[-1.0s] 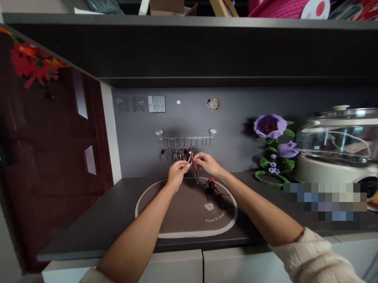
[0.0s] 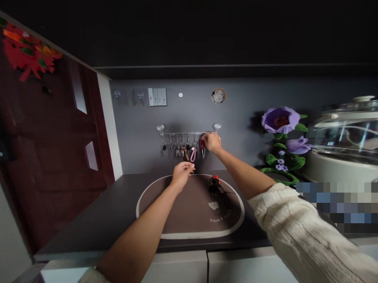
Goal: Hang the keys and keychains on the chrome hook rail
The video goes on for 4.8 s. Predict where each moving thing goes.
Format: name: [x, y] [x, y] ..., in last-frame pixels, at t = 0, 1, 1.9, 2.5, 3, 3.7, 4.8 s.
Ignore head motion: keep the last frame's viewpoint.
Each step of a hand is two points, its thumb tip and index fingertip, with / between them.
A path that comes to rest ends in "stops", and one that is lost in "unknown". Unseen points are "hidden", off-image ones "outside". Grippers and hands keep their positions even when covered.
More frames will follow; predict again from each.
black and silver key bunch: [213, 188] [213, 188] [212, 190] [209, 185] [210, 179] [208, 175] [212, 153]
left hand: [194, 164]/[193, 165] [193, 166]/[192, 166] [202, 180]/[201, 180] [205, 174]/[204, 174] [208, 172]/[206, 172] [205, 166]/[203, 168] [200, 164]/[200, 165]
right hand: [205, 138]/[203, 140] [205, 143]/[202, 144] [210, 183]/[212, 185] [209, 175]/[209, 178] [209, 169]/[209, 172] [210, 168]/[208, 169] [212, 145]/[213, 147]

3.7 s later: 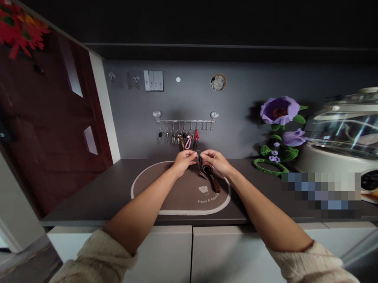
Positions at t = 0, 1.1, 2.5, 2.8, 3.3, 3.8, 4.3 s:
black and silver key bunch: [200, 160] [205, 141] [203, 139] stops
left hand: [198, 153]/[197, 155] [194, 151]/[194, 152] [193, 151]/[193, 151] [194, 151]/[194, 153] [196, 156]/[196, 156] [197, 164]/[197, 164] [198, 165]/[198, 165]
right hand: [203, 155]/[202, 157] [207, 133]/[208, 136] [206, 135]/[205, 135] [208, 138]/[206, 138] [206, 152]/[206, 153] [208, 165]/[208, 166] [205, 169]/[207, 171]

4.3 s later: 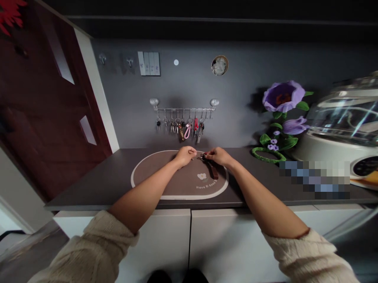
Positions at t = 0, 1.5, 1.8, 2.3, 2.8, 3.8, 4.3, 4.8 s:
keys with dark brown leather strap: [212, 169] [203, 159] [203, 159] [201, 149] [207, 136] [207, 131] stops
left hand: [197, 154]/[197, 153] [197, 140]/[197, 141] [198, 139]/[198, 140] [192, 135]/[193, 135] [192, 138]/[193, 139] stops
right hand: [205, 157]/[207, 159] [203, 144]/[202, 145] [204, 142]/[203, 143] [207, 134]/[205, 137] [212, 123]/[212, 126] [211, 117]/[211, 120] [210, 120]/[211, 123] [210, 122]/[209, 125]

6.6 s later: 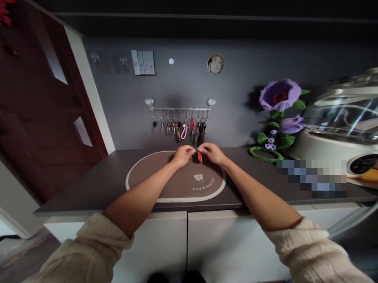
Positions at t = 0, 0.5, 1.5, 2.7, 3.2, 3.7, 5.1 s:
keys with red-orange fob: [199, 156] [196, 152] [205, 141] [210, 125] [211, 127] [207, 127] [207, 127]
left hand: [195, 151]/[195, 152] [195, 146]/[195, 149] [193, 145]/[192, 147] [192, 147]/[193, 150] [192, 146]/[192, 149] [190, 148]/[188, 145] [166, 121]/[164, 123]
right hand: [199, 149]/[199, 152] [198, 147]/[199, 148] [207, 137]/[208, 139] [211, 119]/[212, 120] [211, 121]/[211, 123] unknown

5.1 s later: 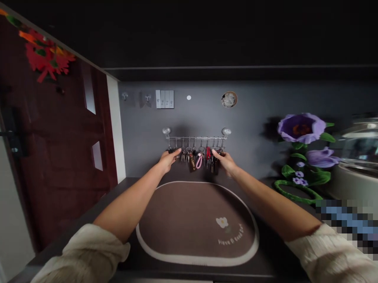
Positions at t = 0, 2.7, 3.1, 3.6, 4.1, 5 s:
keys with pink loop strap: [199, 160] [202, 152] [203, 154] [202, 172] [194, 210] [194, 210]
key with round black fob: [169, 152] [167, 152] [167, 146] [179, 164] [181, 197] [181, 197]
left hand: [181, 150]/[178, 152] [175, 154]/[165, 151] [170, 146]/[171, 150] [182, 166]/[180, 175] [188, 190]/[178, 193] [168, 165]/[165, 178]
right hand: [214, 151]/[214, 153] [191, 152]/[203, 150] [197, 148]/[197, 150] [193, 164]/[194, 167] [189, 196]/[196, 192] [204, 161]/[206, 177]

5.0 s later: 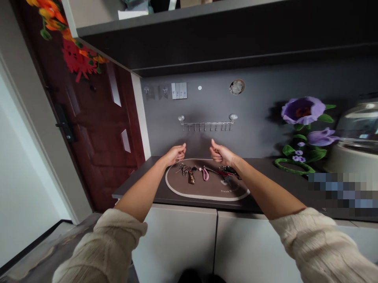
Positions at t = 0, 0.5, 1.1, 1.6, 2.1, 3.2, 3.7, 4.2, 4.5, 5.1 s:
silver key on ring: [183, 165] [183, 165] [182, 166] [182, 164] [183, 159] [185, 138] stops
left hand: [185, 144]/[183, 153] [182, 154]/[182, 154] [182, 163]/[181, 165] [182, 159]/[180, 161] [182, 154]/[181, 156] [182, 152]/[182, 155] [180, 151]/[180, 153] [178, 150]/[179, 153] [178, 151]/[179, 153] [183, 163]/[185, 162]
right hand: [212, 141]/[214, 153] [191, 157]/[191, 157] [187, 164]/[187, 165] [187, 163]/[187, 164] [186, 157]/[185, 156] [188, 134]/[188, 135] [185, 132]/[183, 132] [186, 134]/[184, 135] [187, 135]/[185, 136] [189, 164]/[189, 165]

